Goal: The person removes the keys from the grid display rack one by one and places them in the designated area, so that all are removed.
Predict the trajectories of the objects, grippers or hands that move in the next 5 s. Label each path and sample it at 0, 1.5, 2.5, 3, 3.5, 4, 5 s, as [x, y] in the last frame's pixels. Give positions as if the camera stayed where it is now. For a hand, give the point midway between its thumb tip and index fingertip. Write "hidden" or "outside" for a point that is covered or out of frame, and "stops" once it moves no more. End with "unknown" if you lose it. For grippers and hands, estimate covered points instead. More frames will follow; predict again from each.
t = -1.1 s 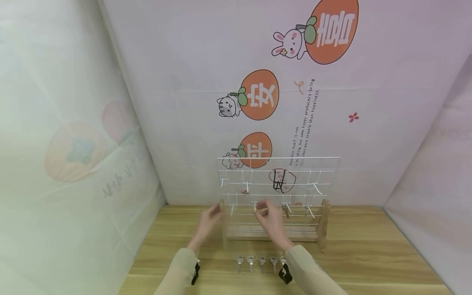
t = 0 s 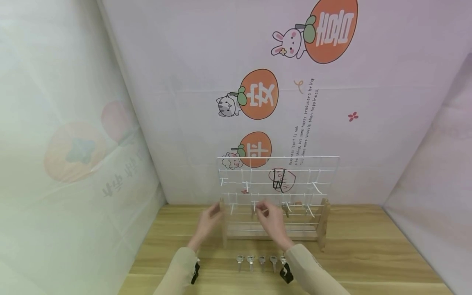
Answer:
silver key: [253, 214] [269, 231] [290, 252] [294, 259] stops
right hand: [261, 210] [276, 227] [297, 246] [301, 253] [301, 256] [301, 257] [303, 249]

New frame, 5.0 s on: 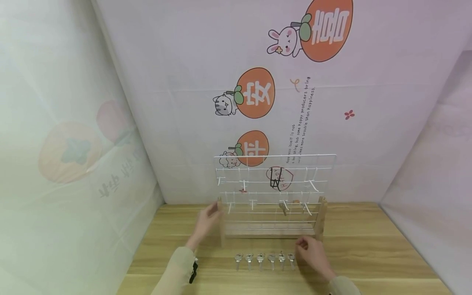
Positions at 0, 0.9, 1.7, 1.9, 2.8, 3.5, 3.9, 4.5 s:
silver key: [282, 207] [282, 207] [283, 207] [283, 207] [282, 211] [283, 215] [286, 220] [292, 232]
right hand: [301, 247] [294, 223] [289, 208] [288, 207] [289, 208] [291, 212] [294, 215] [299, 230]

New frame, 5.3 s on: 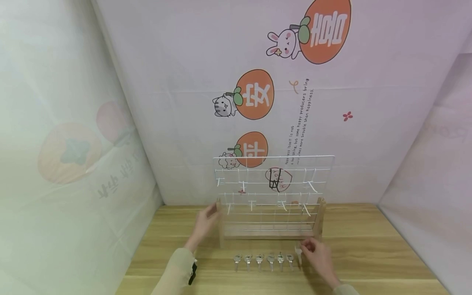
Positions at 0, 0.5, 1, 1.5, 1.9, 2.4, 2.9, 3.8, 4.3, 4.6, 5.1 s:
right hand: [306, 247] [307, 253] [307, 254] [307, 255] [308, 255] [309, 254] [312, 243] [314, 213] [312, 209] stops

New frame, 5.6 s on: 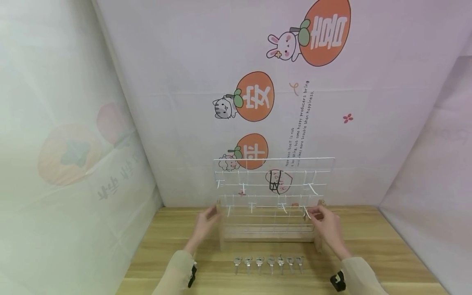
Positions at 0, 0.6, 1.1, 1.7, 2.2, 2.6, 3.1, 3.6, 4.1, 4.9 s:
silver key: [305, 216] [306, 222] [308, 224] [309, 226] [313, 227] [314, 240] [314, 250] [312, 260] stops
right hand: [313, 213] [315, 218] [316, 218] [319, 221] [321, 224] [322, 237] [321, 247] [320, 255] stops

